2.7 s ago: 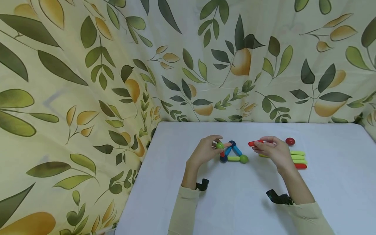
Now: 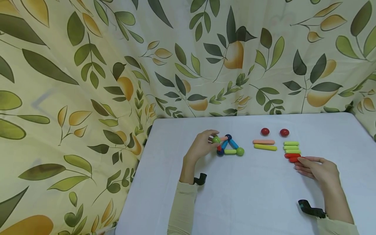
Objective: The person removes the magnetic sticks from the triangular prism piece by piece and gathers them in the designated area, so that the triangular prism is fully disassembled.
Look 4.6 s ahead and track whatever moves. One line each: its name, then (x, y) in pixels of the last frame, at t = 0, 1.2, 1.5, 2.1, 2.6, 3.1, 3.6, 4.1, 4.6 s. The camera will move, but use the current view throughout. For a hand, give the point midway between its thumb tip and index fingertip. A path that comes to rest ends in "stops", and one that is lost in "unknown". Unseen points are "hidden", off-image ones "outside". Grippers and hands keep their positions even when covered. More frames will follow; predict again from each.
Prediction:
green magnetic ball: (216, 140) (215, 141) (215, 140) (216, 141) (216, 140) (216, 140) (217, 140) (218, 139) (224, 135)
right hand: (306, 158) (276, 138) (255, 134) (226, 138) (222, 139) (221, 139) (220, 139) (223, 138) (230, 131)

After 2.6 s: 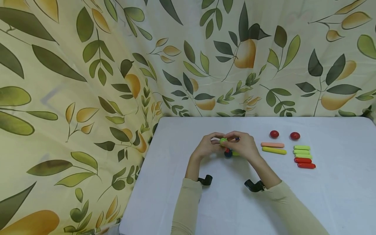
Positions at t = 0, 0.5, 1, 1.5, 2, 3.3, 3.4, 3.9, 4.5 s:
green magnetic ball: (223, 141) (223, 141) (225, 142) (226, 140) (233, 136) (262, 130) stops
right hand: (230, 140) (228, 140) (227, 141) (230, 139) (238, 133) (268, 128) stops

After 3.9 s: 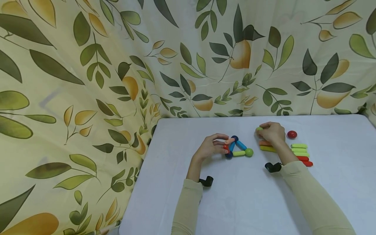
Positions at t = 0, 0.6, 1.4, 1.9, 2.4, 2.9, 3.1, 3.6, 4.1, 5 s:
long peach magnetic stick: (230, 140) (230, 140) (230, 141) (230, 141) (230, 139) (236, 131) (239, 131) (241, 130) (243, 132) (251, 132)
right hand: (265, 129) (267, 127) (247, 131) (239, 139) (236, 140) (242, 133) (243, 132) (246, 132) (246, 134) (253, 132)

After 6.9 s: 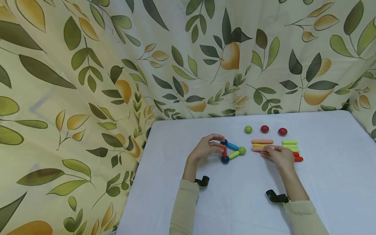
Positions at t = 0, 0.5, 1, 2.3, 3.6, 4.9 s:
short red magnetic stick: (224, 151) (224, 151) (224, 151) (223, 150) (228, 148) (267, 146)
right hand: (272, 145) (276, 145) (267, 142) (229, 150) (234, 145) (274, 142)

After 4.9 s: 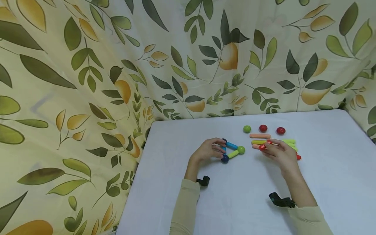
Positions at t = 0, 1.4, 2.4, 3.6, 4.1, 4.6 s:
short red magnetic stick: (265, 145) (301, 161) (297, 161) stops
green magnetic ball: (241, 150) (241, 150) (241, 150) (241, 150) (238, 150) (231, 149)
blue and lime magnetic stick-and-ball frame: (230, 150) (230, 150) (230, 150) (230, 150) (227, 149) (222, 149)
right hand: (272, 141) (310, 157) (308, 149) (253, 142) (244, 147) (236, 147)

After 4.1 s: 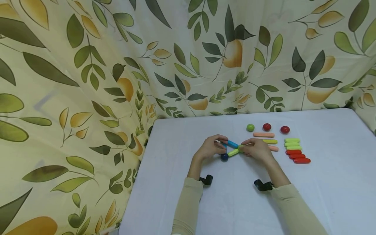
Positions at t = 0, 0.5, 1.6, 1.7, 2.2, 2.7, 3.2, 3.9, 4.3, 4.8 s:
green magnetic ball: (241, 149) (234, 148) (235, 146) (235, 147) (234, 147) (235, 146) (236, 145) (236, 146) stops
blue and lime magnetic stick-and-ball frame: (230, 148) (225, 148) stops
right hand: (247, 146) (239, 146) (240, 144) (240, 144) (242, 144) (242, 144) (243, 144) (244, 143) (243, 144) (242, 146)

